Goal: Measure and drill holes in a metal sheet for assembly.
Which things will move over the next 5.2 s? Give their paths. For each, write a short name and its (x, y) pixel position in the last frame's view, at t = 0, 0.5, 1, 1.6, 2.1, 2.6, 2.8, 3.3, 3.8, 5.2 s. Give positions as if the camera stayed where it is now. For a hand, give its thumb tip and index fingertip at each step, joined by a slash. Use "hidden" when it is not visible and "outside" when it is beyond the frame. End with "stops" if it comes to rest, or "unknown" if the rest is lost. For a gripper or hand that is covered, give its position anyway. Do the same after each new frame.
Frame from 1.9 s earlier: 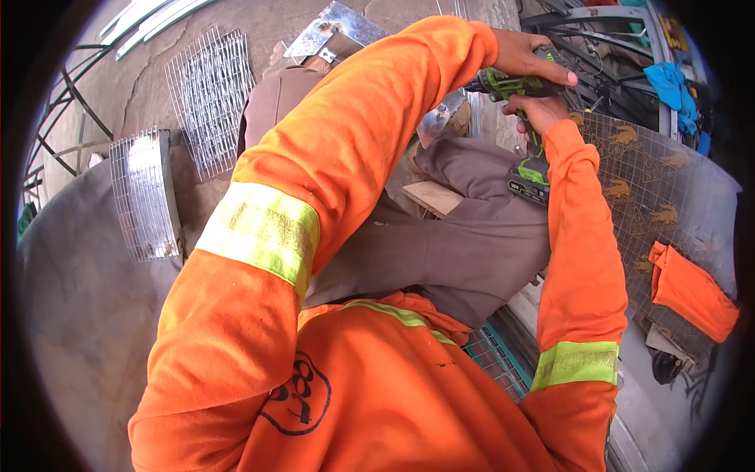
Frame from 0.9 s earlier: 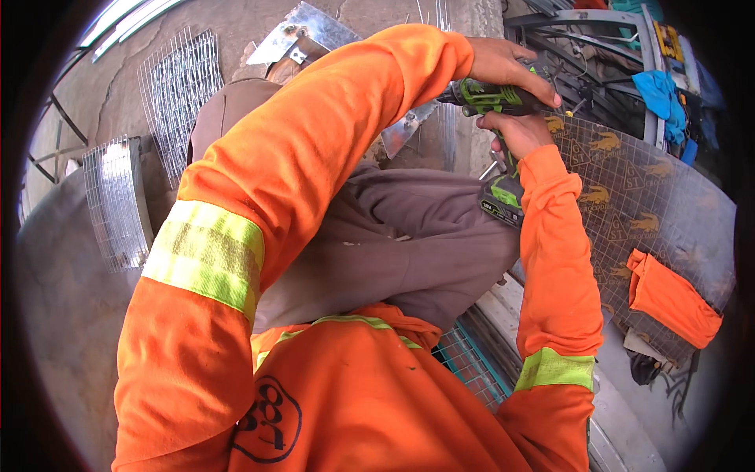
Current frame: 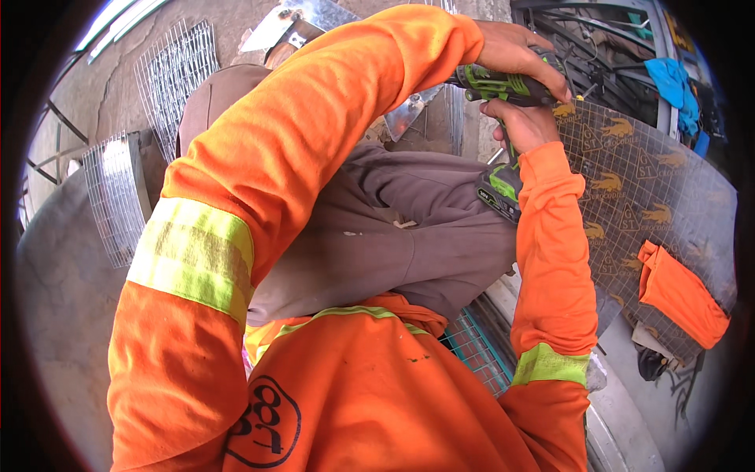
green and black cordless drill: (505, 86) (507, 81) (511, 68) (508, 78) (507, 84) (505, 83) (499, 75) (491, 67) (470, 56) (498, 78)
left hand: (559, 99)/(534, 48) (567, 88)/(560, 82) (566, 65)/(552, 72) (562, 76)/(550, 78) (559, 84)/(549, 84) (562, 84)/(550, 83) (556, 76)/(546, 79) (549, 65)/(538, 67) (527, 40)/(516, 48) (567, 81)/(550, 81)
right hand: (486, 106)/(490, 100) (483, 102)/(486, 103) (486, 91)/(489, 101) (483, 103)/(486, 105) (483, 105)/(489, 109) (484, 105)/(487, 111) (479, 101)/(484, 111) (475, 93)/(479, 106) (470, 88)/(468, 84) (484, 98)/(486, 108)

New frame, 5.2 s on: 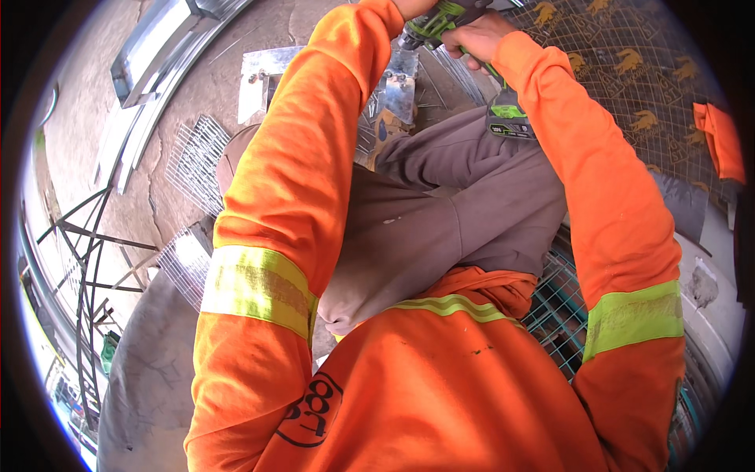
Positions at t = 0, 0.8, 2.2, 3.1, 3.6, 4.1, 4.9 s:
green and black cordless drill: (441, 20) (401, 19) (440, 31) (425, 14) (422, 18) (416, 21) (405, 26)
left hand: outside outside (475, 4)/(472, 1) outside outside outside outside
right hand: (448, 45)/(458, 52) (422, 33)/(439, 46) (438, 60)/(449, 60) (440, 35)/(448, 44) (429, 33)/(438, 46) (430, 31)/(436, 38) (417, 34)/(425, 35)

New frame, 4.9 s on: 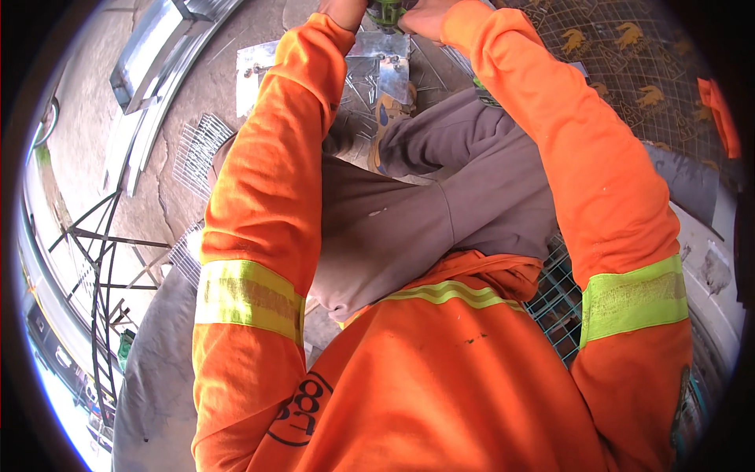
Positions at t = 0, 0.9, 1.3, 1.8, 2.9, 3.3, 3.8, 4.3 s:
green and black cordless drill: (388, 9) (416, 13) (423, 12) (434, 15) (375, 17) (311, 43) (340, 68) (486, 16)
left hand: outside outside outside outside (372, 0)/(379, 1) (284, 11)/(318, 15) (329, 18)/(363, 35) (509, 14)/outside
right hand: (402, 17)/(412, 17) (415, 21)/(407, 14) (422, 29)/(414, 19) (428, 38)/(442, 41) (388, 37)/(394, 16) (343, 58)/(350, 49) (381, 93)/(398, 43) (466, 35)/(456, 27)

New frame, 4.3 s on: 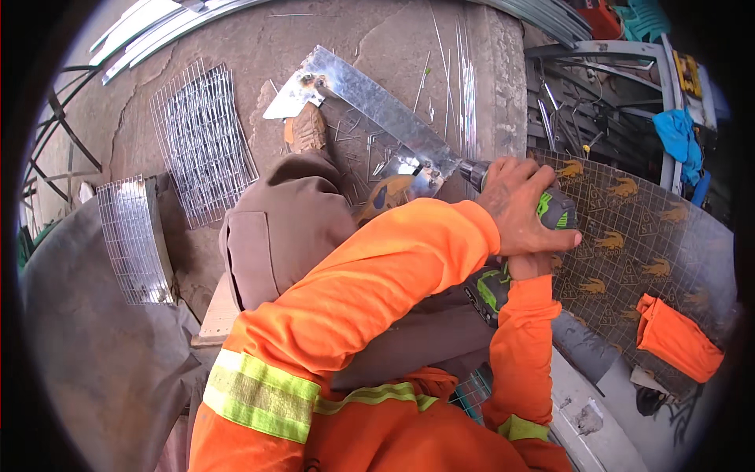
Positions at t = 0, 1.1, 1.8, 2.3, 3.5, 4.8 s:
green and black cordless drill: (545, 215) (554, 201) (556, 186) (562, 176) (561, 165) (557, 162)
left hand: (568, 243)/(550, 190) (569, 221)/(550, 173) (579, 207)/(550, 158) (587, 196)/(553, 149) (586, 184)/(550, 142) (586, 184)/(549, 138)
right hand: (516, 209)/(508, 188) (521, 207)/(517, 187) (525, 191)/(524, 172) (530, 190)/(530, 170) (527, 188)/(531, 165) (521, 180)/(525, 150)

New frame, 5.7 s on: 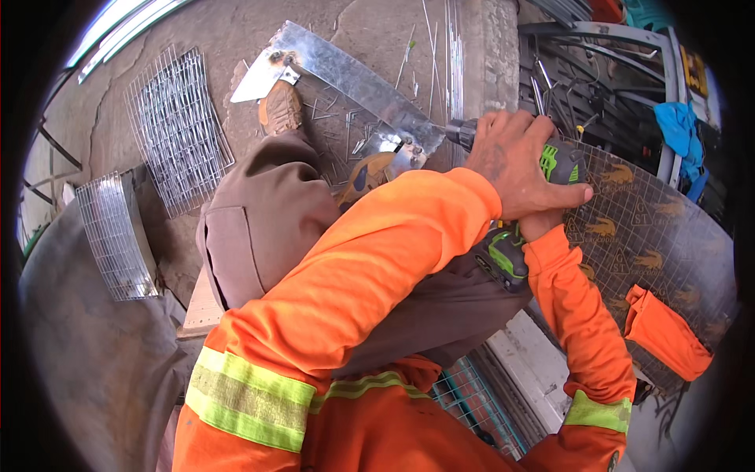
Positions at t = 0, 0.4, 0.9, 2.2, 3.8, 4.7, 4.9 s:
green and black cordless drill: (552, 165) (556, 173) (565, 161) (540, 119) (548, 136) (489, 108) (483, 118)
right hand: (507, 174)/(516, 144) (510, 175)/(519, 148) (513, 179)/(523, 154) (507, 143)/(504, 114) unknown

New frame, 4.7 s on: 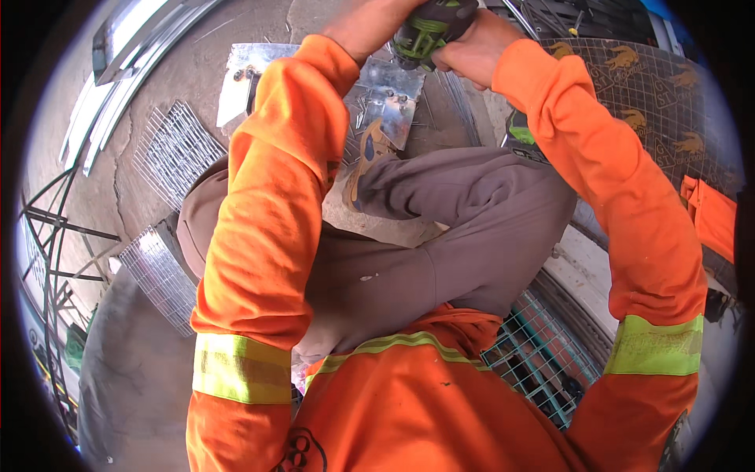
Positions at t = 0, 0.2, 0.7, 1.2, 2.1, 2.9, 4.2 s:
green and black cordless drill: (429, 28) (426, 39) (461, 51) (463, 56) (421, 34) (418, 31) (448, 41)
left hand: outside outside/(467, 3) (514, 17)/(508, 31) (522, 29)/(515, 44) outside outside outside
right hand: (437, 55)/(443, 54) (422, 45)/(410, 31) (448, 58)/(442, 50) (446, 69)/(447, 60) (447, 52)/(461, 57) (441, 44)/(451, 48) (462, 59)/(474, 70)

